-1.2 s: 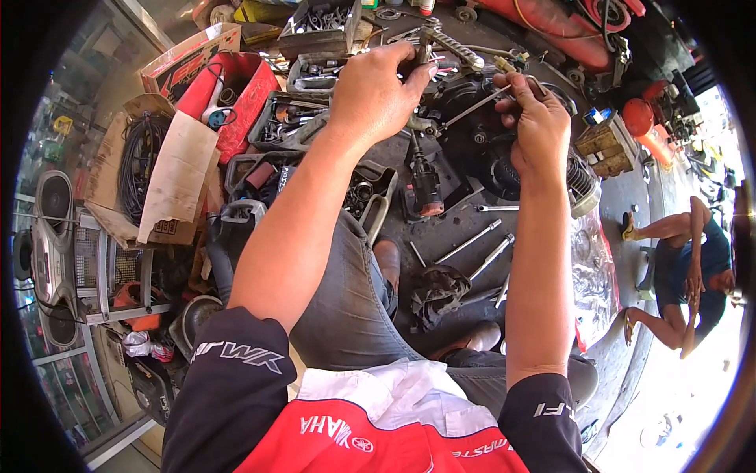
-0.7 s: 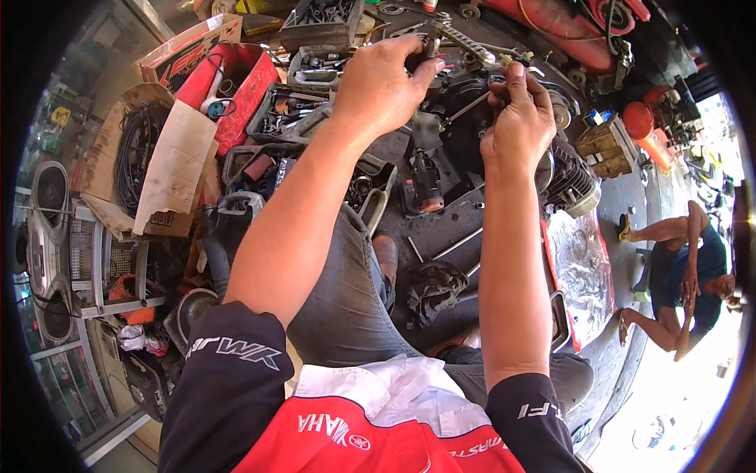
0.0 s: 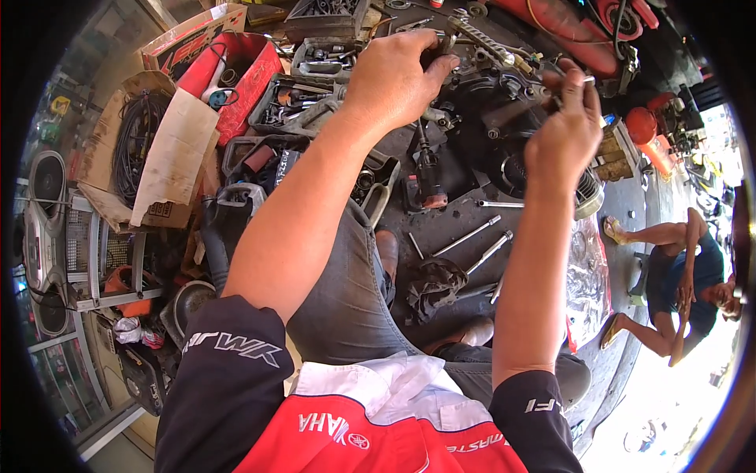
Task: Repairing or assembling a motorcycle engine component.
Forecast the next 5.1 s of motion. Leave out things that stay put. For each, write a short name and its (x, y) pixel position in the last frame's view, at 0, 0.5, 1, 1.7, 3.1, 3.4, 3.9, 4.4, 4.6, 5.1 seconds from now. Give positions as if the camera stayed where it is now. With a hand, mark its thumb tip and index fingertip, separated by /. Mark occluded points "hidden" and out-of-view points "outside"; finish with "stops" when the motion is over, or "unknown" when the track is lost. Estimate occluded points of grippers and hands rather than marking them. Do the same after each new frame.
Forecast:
metal kick-start lever: (444, 57) (449, 50) (449, 53) (448, 52) (453, 79) (430, 87) (409, 88) (414, 83) (415, 82) (420, 81)
thin L-shaped steel wrench: (553, 97) (506, 104) (500, 99) (502, 101) (554, 104) (536, 104) (507, 105) (507, 88) (495, 95) (474, 108)
left hand: (458, 62)/(434, 49) (459, 58)/(434, 47) (453, 62)/(434, 49) (452, 60)/(432, 49) (441, 126)/(440, 113) (437, 137)/(431, 121) (441, 130)/(432, 121) (445, 125)/(433, 118) (448, 124)/(435, 114) (445, 123)/(435, 109)
right hand: (572, 68)/(554, 64) (464, 126)/(460, 116) (467, 126)/(462, 112) (471, 130)/(459, 110) (523, 33)/(509, 52) (477, 33)/(468, 53) (418, 14)/(429, 39) (427, 4)/(425, 16) outside/(468, 6) (475, 105)/(468, 94)

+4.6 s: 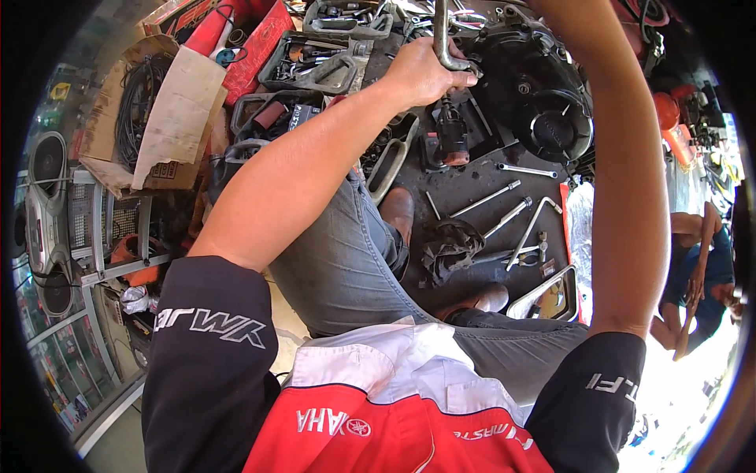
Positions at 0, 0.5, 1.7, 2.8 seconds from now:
metal kick-start lever: (441, 31) (445, 32) (438, 29) outside
thin L-shaped steel wrench: (529, 48) (503, 62) (511, 40) (510, 35)
left hand: (474, 78)/(460, 67) (471, 77)/(460, 62) outside/(447, 2) (513, 59)/(498, 48)
right hand: outside (504, 59)/(497, 47) outside/(537, 1) (528, 7)/(522, 14)

